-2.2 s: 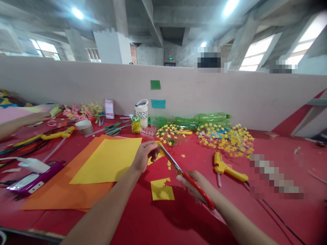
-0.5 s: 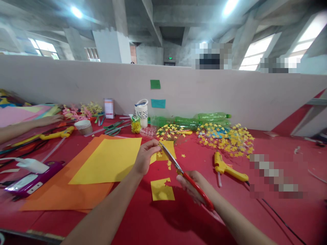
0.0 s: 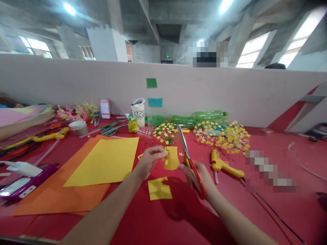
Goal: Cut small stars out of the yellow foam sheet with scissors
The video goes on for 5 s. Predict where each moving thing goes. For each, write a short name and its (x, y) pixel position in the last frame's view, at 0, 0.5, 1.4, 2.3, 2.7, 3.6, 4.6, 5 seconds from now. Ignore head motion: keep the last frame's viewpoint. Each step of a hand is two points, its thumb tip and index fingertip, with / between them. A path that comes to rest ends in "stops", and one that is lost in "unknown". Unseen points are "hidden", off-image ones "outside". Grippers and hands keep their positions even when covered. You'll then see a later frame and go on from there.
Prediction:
red-handled scissors: (190, 161) (193, 159) (193, 159) (191, 160) (183, 170) stops
small yellow foam piece with star cutouts: (172, 158) (177, 161) (176, 161) (172, 154) (150, 138) (150, 143) stops
left hand: (166, 154)/(165, 157) (170, 158)/(169, 161) (177, 168)/(179, 172) (174, 159)/(172, 167) (155, 144)/(156, 145) (160, 146)/(161, 156) stops
right hand: (179, 166)/(185, 172) (185, 165)/(190, 169) (185, 164)/(189, 170) (182, 164)/(187, 171) (176, 174)/(184, 180) (174, 175)/(184, 184) (175, 174)/(182, 185) (175, 173)/(182, 186)

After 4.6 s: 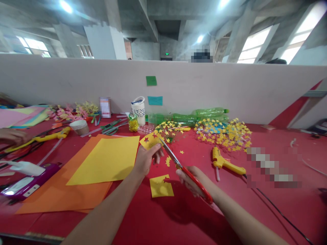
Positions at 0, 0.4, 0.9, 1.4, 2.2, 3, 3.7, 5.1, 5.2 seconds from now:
small yellow foam piece with star cutouts: (151, 141) (151, 141) (152, 142) (156, 145) (156, 146) (153, 134) stops
left hand: (161, 144)/(162, 154) (160, 144)/(163, 155) (158, 143)/(164, 149) (164, 148)/(167, 155) (166, 149)/(167, 154) (156, 141)/(157, 144) (157, 142)/(160, 146) stops

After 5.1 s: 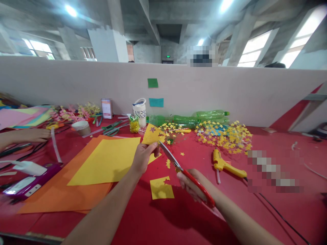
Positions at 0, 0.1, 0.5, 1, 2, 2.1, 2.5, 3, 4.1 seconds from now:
small yellow foam piece with star cutouts: (153, 135) (153, 136) (154, 135) (153, 135) (152, 141) (152, 141) (152, 141) (153, 140) (161, 135)

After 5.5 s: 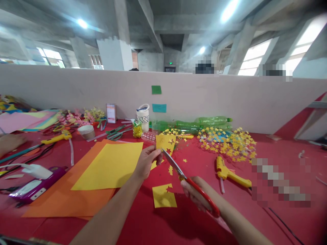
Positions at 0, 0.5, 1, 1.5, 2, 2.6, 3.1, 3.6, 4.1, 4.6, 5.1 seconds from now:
left hand: (161, 150)/(162, 155) (160, 150)/(160, 156) (160, 150)/(161, 156) (161, 151)/(161, 159) (162, 153)/(161, 161) (160, 154)/(158, 162) (163, 152)/(163, 161) (164, 153)/(165, 161) (164, 153)/(165, 161) (164, 153)/(165, 161) (161, 151)/(164, 158)

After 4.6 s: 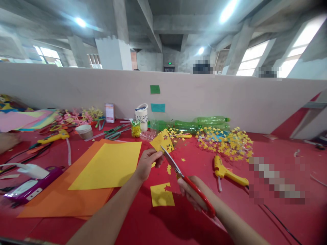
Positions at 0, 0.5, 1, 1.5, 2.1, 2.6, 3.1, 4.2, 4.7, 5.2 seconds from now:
small yellow foam piece with star cutouts: (162, 142) (165, 145) (166, 142) (168, 144) (166, 152) (166, 153) (165, 154) (165, 154) (169, 149) (169, 151)
left hand: (162, 152)/(163, 160) (159, 151)/(162, 157) (160, 149)/(161, 154) (163, 150)/(165, 158) (158, 149)/(158, 155) (158, 150)/(158, 156) (158, 150)/(157, 157) (157, 149)/(156, 153) (159, 150)/(158, 154) (158, 151)/(158, 155)

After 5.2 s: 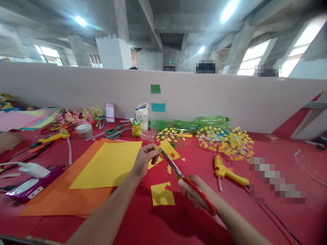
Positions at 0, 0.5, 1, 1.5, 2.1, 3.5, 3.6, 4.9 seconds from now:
small yellow foam piece with star cutouts: (169, 150) (171, 147) (170, 147) (169, 149) (164, 149) (159, 151) (159, 151) (160, 155)
left hand: (159, 151)/(158, 155) (161, 150)/(160, 155) (161, 150)/(159, 156) (159, 148)/(158, 151) (159, 148)/(159, 153) (157, 150)/(156, 156) (157, 151)/(156, 156) (156, 152)/(153, 160)

